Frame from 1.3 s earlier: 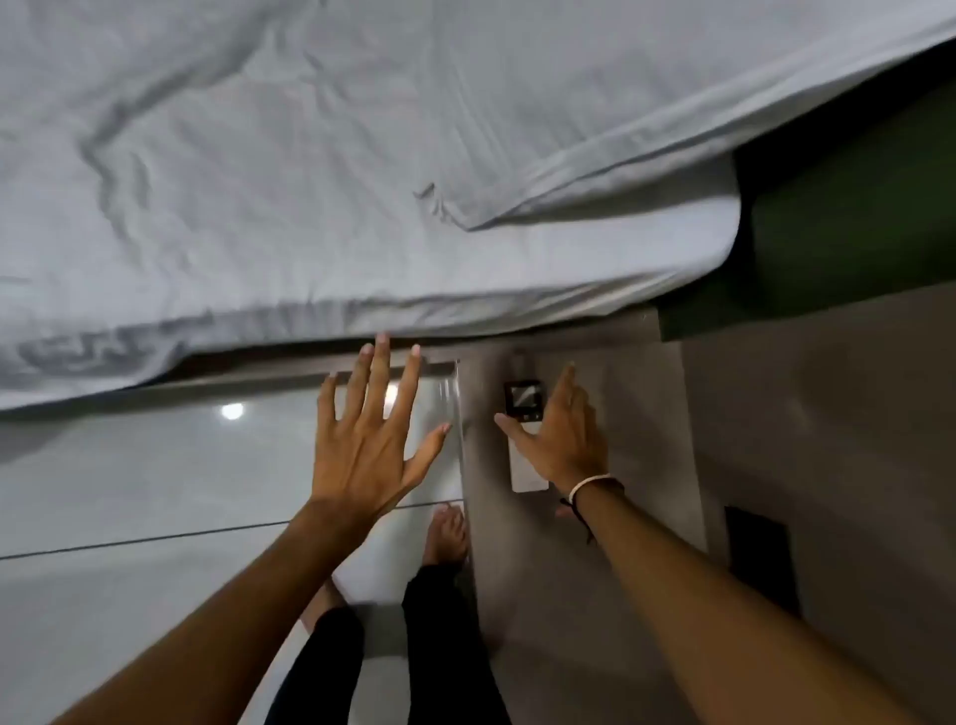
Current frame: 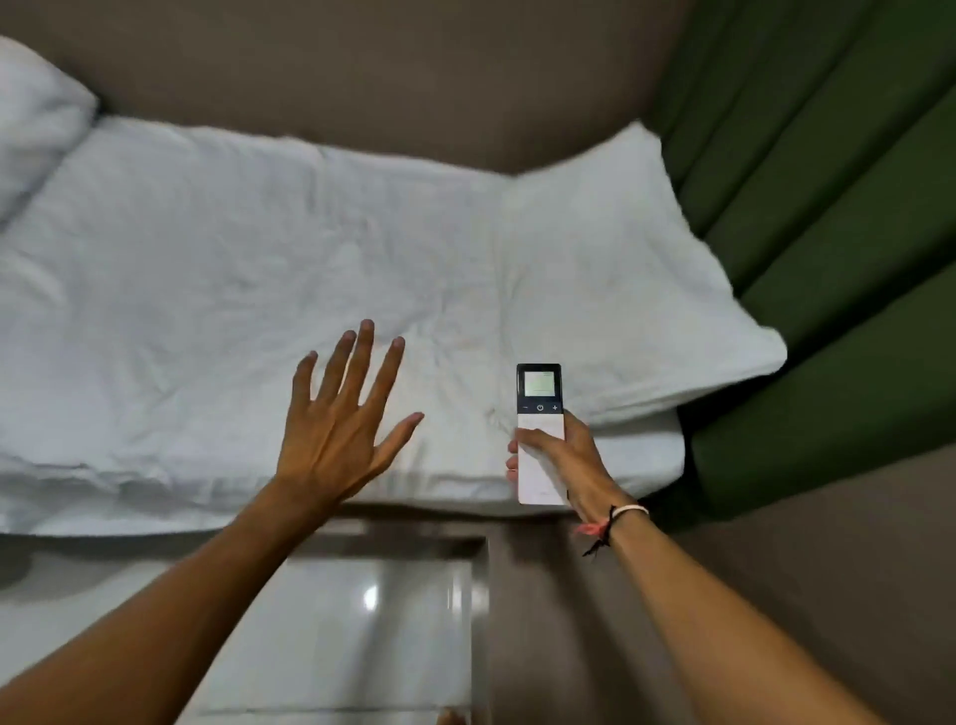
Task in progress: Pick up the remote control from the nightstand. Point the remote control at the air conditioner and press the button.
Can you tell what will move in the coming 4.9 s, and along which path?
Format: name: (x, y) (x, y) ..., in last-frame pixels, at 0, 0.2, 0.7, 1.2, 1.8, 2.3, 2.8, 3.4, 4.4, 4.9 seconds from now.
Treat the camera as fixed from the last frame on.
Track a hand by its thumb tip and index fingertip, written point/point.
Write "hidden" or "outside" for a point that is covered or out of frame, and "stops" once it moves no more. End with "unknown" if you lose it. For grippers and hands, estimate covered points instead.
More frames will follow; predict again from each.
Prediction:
white and black remote control: (541, 433) (510, 286) hidden hidden hidden hidden hidden hidden hidden hidden
left hand: (412, 411)/(389, 341) (306, 267)/(255, 160) unknown
right hand: (515, 441)/(523, 429) (497, 277)/(498, 267) unknown

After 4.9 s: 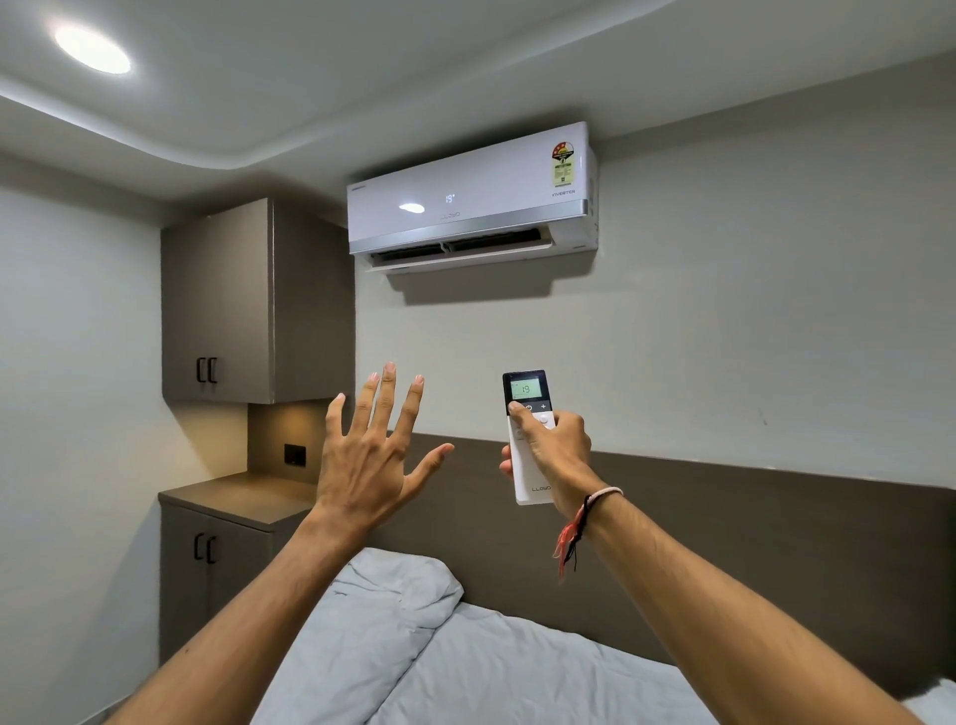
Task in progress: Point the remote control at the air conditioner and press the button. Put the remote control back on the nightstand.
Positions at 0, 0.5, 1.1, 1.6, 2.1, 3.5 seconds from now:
white and black remote control: (530, 438) (527, 433) (528, 434) (578, 449) (739, 571) outside
left hand: (447, 442)/(415, 385) (448, 442)/(415, 383) (443, 442)/(412, 384) (489, 463)/(456, 401) (651, 574)/(614, 510) outside
right hand: (511, 402)/(522, 428) (508, 399)/(520, 425) (510, 399)/(522, 425) (545, 444)/(592, 427) (701, 556)/(743, 552) outside

